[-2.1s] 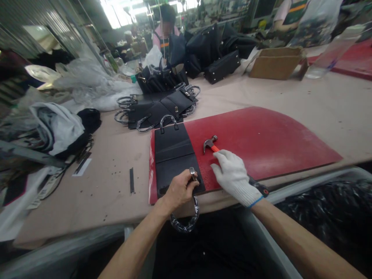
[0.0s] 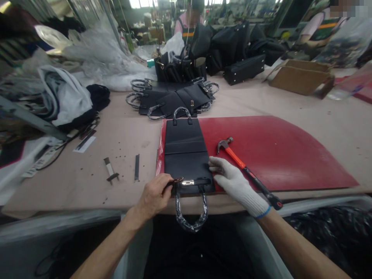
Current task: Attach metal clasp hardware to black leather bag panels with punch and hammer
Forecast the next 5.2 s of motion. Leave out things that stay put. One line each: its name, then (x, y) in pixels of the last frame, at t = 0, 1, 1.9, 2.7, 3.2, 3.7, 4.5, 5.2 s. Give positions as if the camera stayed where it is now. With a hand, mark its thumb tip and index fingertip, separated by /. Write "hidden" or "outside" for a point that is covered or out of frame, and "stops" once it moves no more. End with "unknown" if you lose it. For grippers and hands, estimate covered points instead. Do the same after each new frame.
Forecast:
flat dark metal punch: (137, 167) (137, 167) (137, 167) (137, 167) (135, 167) (153, 176) (171, 168) (177, 172)
left hand: (169, 185)/(175, 183) (167, 190)/(176, 196) (170, 191)/(179, 186) (142, 165)/(136, 172) (140, 168)/(137, 170) (152, 174)/(154, 175) (178, 171)/(178, 169) (181, 175)/(183, 172)
right hand: (217, 177)/(209, 159) (208, 188)/(203, 193) (215, 188)/(199, 174) stops

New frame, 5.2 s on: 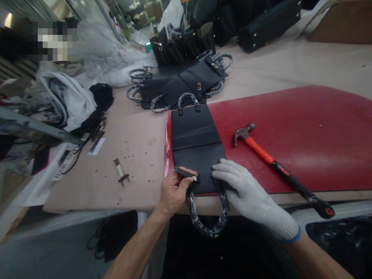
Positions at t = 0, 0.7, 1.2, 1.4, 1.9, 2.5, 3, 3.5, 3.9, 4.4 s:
claw hammer with orange and black handle: (273, 162) (273, 162) (271, 164) (271, 162) (284, 179) (271, 197) (267, 202) (341, 205) (272, 181) (234, 170)
flat dark metal punch: (185, 174) (190, 176) (192, 176) (194, 175) (193, 174) (194, 174) (196, 177) (197, 175) (196, 175) (192, 183)
left hand: (191, 177)/(192, 174) (193, 178)/(197, 176) (195, 179)/(199, 177) (196, 179)/(199, 178) (196, 179)/(199, 178) (197, 179)/(200, 178) (198, 180)/(200, 179) (198, 181)/(200, 180) (199, 180)/(202, 178) (195, 183)/(199, 180)
right hand: (233, 187)/(213, 176) (236, 187)/(220, 177) (270, 166)/(270, 160) (271, 165)/(269, 152) (263, 166)/(260, 168) (252, 188)/(268, 206) (254, 193)/(269, 209) (283, 210)/(274, 208) (258, 177)/(269, 191) (224, 169)/(228, 172)

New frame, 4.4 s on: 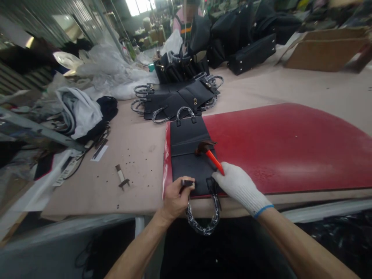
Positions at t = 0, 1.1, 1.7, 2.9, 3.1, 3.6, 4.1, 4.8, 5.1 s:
claw hammer with orange and black handle: (225, 174) (224, 174) (224, 174) (282, 171) (253, 201) (255, 176) (216, 171) stops
flat dark metal punch: (188, 184) (190, 174) (191, 174) (196, 178) (196, 181) (196, 178) (193, 174) (150, 165) (147, 165)
left hand: (191, 185)/(194, 182) (192, 180)/(194, 178) (192, 180)/(195, 178) (198, 182)/(201, 179) (198, 182)/(202, 179) (199, 182)/(202, 180) (196, 180)/(199, 178) (150, 170)/(149, 168) (145, 171)/(145, 170)
right hand: (216, 173)/(220, 176) (216, 174)/(221, 176) (216, 173)/(221, 176) (262, 177)/(267, 188) (250, 191)/(259, 199) (236, 174)/(243, 185) (212, 173)/(215, 173) (211, 172)/(215, 173) unknown

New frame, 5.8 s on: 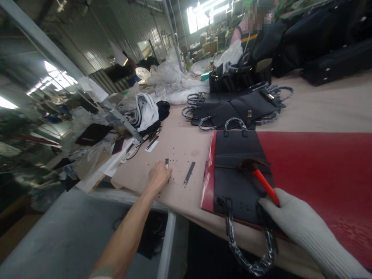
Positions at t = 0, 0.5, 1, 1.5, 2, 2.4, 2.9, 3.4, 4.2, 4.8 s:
claw hammer with orange and black handle: (277, 202) (276, 202) (277, 203) (278, 204) (280, 205) (280, 206) (280, 206) (288, 204) outside outside
thin round metal punch: hidden (204, 171) (201, 169) (203, 169) (236, 189) (235, 193) (237, 196) (245, 201) stops
left hand: (169, 168)/(166, 169) (199, 168)/(198, 169) (203, 169)/(200, 170) (207, 168)/(205, 166) (246, 195)/(238, 191) (242, 197)/(241, 196) (241, 198)/(243, 199) (245, 204)/(250, 208) (247, 206)/(252, 210) (246, 206)/(251, 212)
right hand: (262, 197)/(268, 203) (264, 197)/(269, 205) (264, 197)/(269, 204) (263, 199)/(268, 203) (264, 200)/(268, 203) (264, 200)/(268, 204) (263, 200)/(268, 204) (270, 195)/(275, 208) (368, 263)/(352, 268) (347, 260)/(355, 274)

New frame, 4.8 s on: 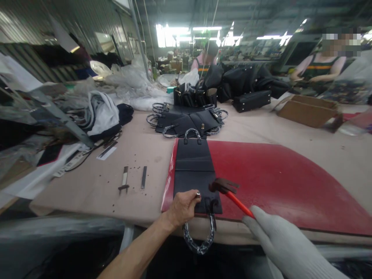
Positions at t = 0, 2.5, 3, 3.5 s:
claw hammer with orange and black handle: (253, 217) hidden hidden (283, 206)
black leather bag panel with handles: (194, 172) (112, 247) outside hidden
thin round metal punch: (198, 195) (161, 186) stops
left hand: (197, 198)/(201, 203) outside/(0, 277) unknown

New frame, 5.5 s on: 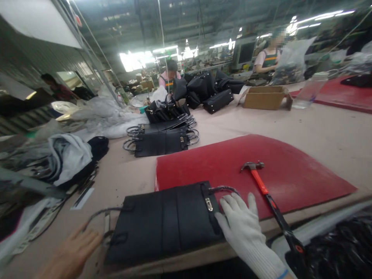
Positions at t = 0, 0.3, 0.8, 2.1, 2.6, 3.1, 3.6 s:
black leather bag panel with handles: (166, 222) (177, 185) (185, 179) (181, 180) stops
two-pronged metal punch: (107, 226) (107, 226) (107, 226) (108, 221) (148, 205) (151, 208) (154, 207)
left hand: (89, 234)/(105, 232) (133, 155)/(145, 150) (172, 205)/(173, 196) (116, 226)/(106, 232) (158, 210)/(159, 207) (161, 209)/(161, 208) (164, 208)/(165, 207)
right hand: (222, 211)/(221, 203) (223, 242)/(217, 237) (193, 235)/(193, 236) (201, 210)/(199, 193) stops

